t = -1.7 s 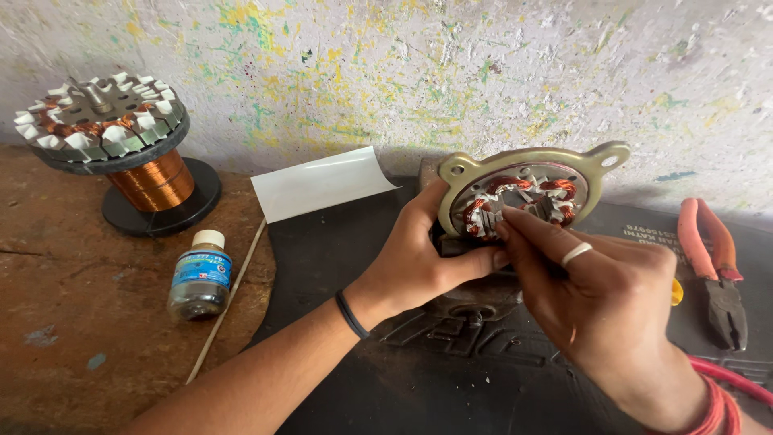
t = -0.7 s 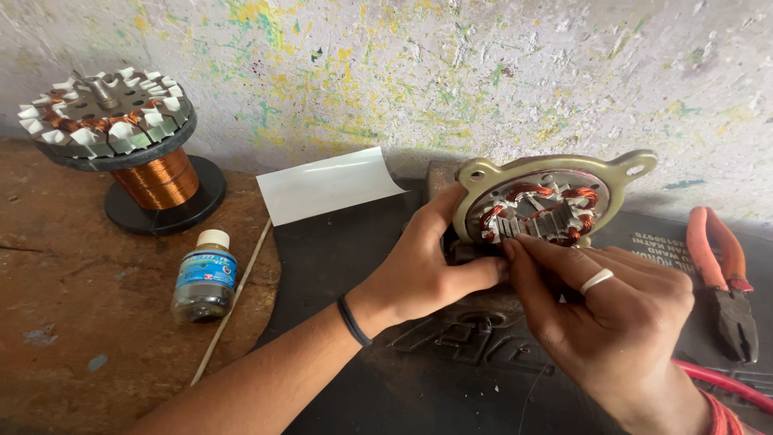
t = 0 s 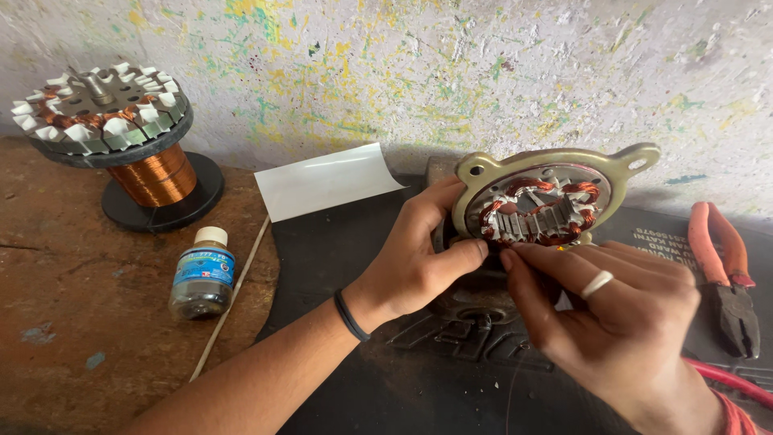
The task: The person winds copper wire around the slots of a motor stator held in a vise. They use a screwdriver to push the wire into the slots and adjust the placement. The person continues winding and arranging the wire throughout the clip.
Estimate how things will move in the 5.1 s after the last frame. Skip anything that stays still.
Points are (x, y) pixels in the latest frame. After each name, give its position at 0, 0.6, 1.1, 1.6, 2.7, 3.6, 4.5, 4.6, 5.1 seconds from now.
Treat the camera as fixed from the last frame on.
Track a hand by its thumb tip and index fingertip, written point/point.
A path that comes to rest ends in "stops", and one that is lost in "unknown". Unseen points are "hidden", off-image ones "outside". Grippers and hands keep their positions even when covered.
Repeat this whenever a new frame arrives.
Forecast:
motor stator with brass-coloured flange: (540, 202) (539, 200) (534, 195) (531, 186) (530, 198) (531, 214) (515, 207) (511, 209) (515, 201)
thin copper wire strand: (513, 381) (500, 370) (489, 361) stops
left hand: (480, 250)/(499, 218) (511, 249)/(507, 215) (507, 254)/(504, 212) (499, 241)/(492, 198) (498, 244)/(503, 190) (492, 267)/(491, 214) (497, 253)/(491, 200) (491, 255)/(491, 198) (491, 252)/(491, 205)
right hand: (514, 256)/(523, 247) (618, 222)/(707, 163) (527, 242)/(538, 177) (521, 243)/(540, 183) (524, 247)/(537, 175) (520, 263)/(525, 207) (511, 255)/(527, 190) (504, 257)/(523, 190) (509, 254)/(520, 189)

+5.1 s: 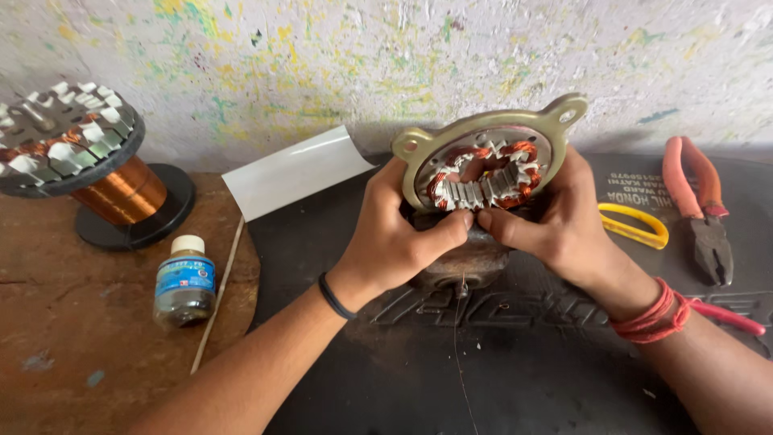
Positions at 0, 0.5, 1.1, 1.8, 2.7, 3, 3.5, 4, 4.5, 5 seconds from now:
motor stator with brass-coloured flange: (484, 164) (467, 161) (486, 175) (493, 168) stops
yellow-handled screwdriver: (607, 250) (607, 250) (558, 210) (569, 21) (504, 78) (500, 80) (506, 61) (515, 62) (513, 66) (502, 67)
left hand: (466, 219)/(461, 173) (456, 215)/(458, 179) (470, 226)/(467, 185) (489, 221)/(479, 175) (486, 226)/(477, 189) (486, 226)/(478, 184) (486, 222)/(474, 183) (483, 223)/(474, 177) (485, 221)/(477, 183) (484, 222)/(478, 186)
right hand: (485, 218)/(488, 151) (558, 197)/(530, 137) (580, 216)/(576, 204) (568, 22)/(551, 24) (502, 95)/(502, 87) (501, 94)/(494, 93) (498, 103)/(505, 76) (507, 84)/(504, 75) (509, 84)/(499, 77) (503, 84)/(484, 74)

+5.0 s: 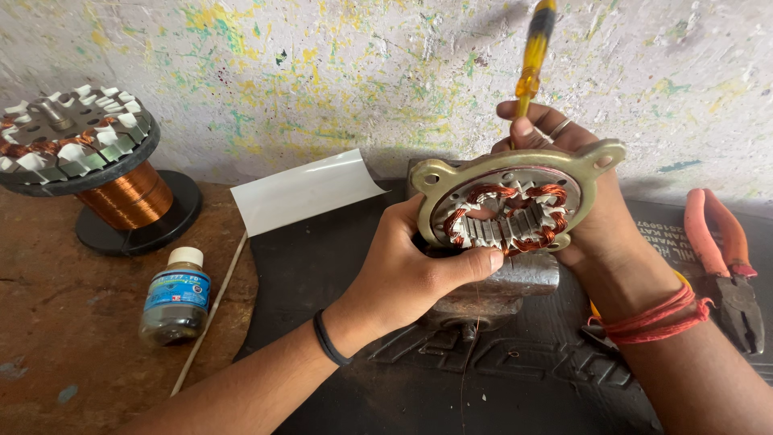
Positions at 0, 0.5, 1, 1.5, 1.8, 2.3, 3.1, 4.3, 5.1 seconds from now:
yellow-handled screwdriver: (523, 105) (510, 120) (509, 119) (524, 99) (543, 92) (531, 99) (497, 112) (485, 142) (483, 136)
left hand: (495, 261)/(491, 221) (497, 259)/(492, 220) (498, 258)/(492, 222) (494, 258)/(490, 219) (493, 258)/(491, 228) (493, 258)/(495, 227) (500, 256)/(500, 221) (501, 261)/(497, 223) (511, 256)/(506, 213)
right hand: (523, 122)/(504, 110) (516, 134)/(496, 130) (531, 139)/(515, 124) (514, 138)/(521, 109) (531, 113)/(527, 99) (526, 121)/(519, 110) (503, 134)/(477, 119) (530, 164)/(501, 153) (525, 144)/(499, 147)

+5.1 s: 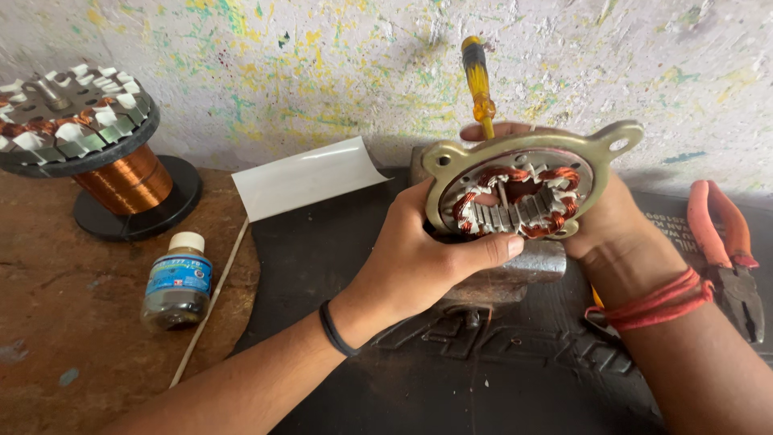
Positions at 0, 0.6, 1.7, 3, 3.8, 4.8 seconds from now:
yellow-handled screwdriver: (488, 124) (490, 124) hidden (545, 384) (511, 359) (506, 353)
left hand: (515, 245)/(511, 202) (517, 243)/(507, 200) (513, 252)/(504, 197) (512, 252)/(497, 208) (502, 249)/(492, 203) (507, 257)/(492, 210)
right hand: (530, 133)/(504, 135) (528, 143)/(499, 128) (692, 172)/(700, 167) (501, 336)/(506, 324) (466, 303)/(482, 291) outside

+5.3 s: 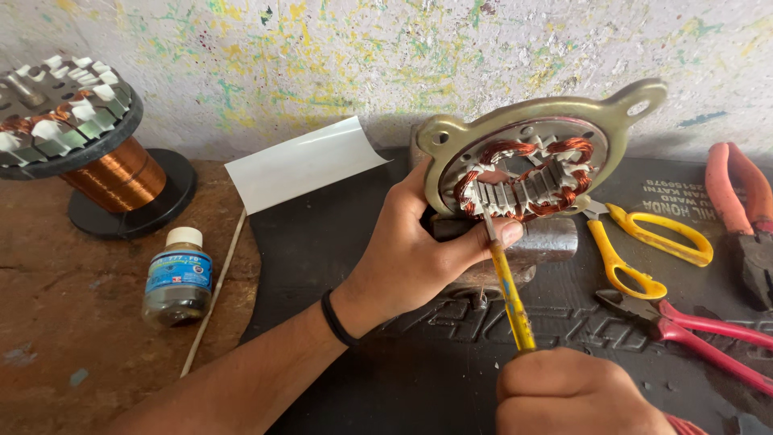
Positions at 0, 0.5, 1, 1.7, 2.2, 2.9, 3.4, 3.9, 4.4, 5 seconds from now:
motor stator with brass-coloured flange: (527, 163) (517, 161) (512, 169) (516, 167) (526, 167) (528, 164) (511, 163) (516, 168) (525, 167) (525, 165)
yellow-handled screwdriver: (519, 326) (510, 326) (485, 398) hidden hidden (688, 254) stops
thin copper wire strand: hidden hidden hidden (474, 337) (474, 337) (474, 337) (474, 337) (474, 337) (483, 325) (570, 290)
left hand: (517, 233)/(503, 190) (509, 232)/(497, 192) (506, 234)/(500, 186) (510, 229)/(501, 184) (510, 232)/(503, 176) (495, 230)/(490, 180) (486, 236)/(483, 157) (490, 221)/(476, 141) (496, 221)/(481, 148) (493, 221)/(488, 150)
right hand: outside/(545, 428) outside (548, 424)/(549, 405) (576, 188)/(605, 173) (524, 237)/(533, 135) (522, 227)/(533, 149) (526, 222)/(540, 123) (531, 264)/(530, 250) (510, 308)/(512, 290) (627, 317)/(633, 299)

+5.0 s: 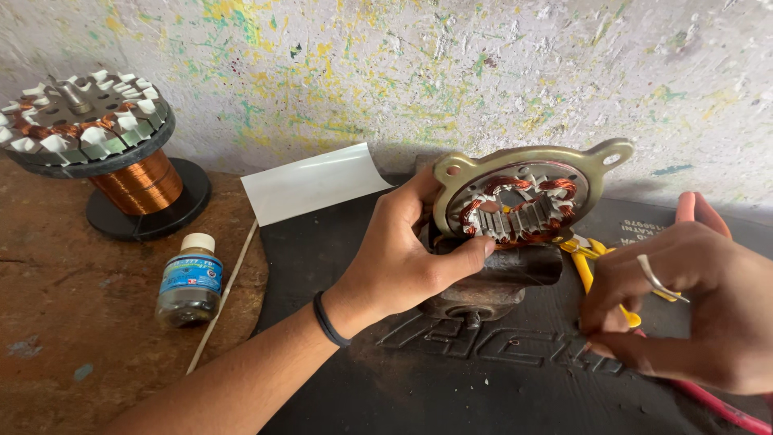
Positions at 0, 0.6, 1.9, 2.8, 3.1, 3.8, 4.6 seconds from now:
thin copper wire strand: (556, 317) (497, 315) (514, 341) (529, 350) (522, 345) (520, 343) (499, 356)
left hand: (488, 246)/(486, 182) (488, 248)/(487, 184) (502, 252)/(496, 186) (503, 249)/(506, 194) (504, 251)/(506, 195) (506, 253)/(506, 184) (434, 220)/(461, 222)
right hand: (607, 346)/(613, 328) (513, 334)/(488, 299) (530, 262)/(528, 240) (537, 280)/(535, 246) (527, 288)/(525, 229) (532, 253)/(536, 244) (493, 255)/(508, 226)

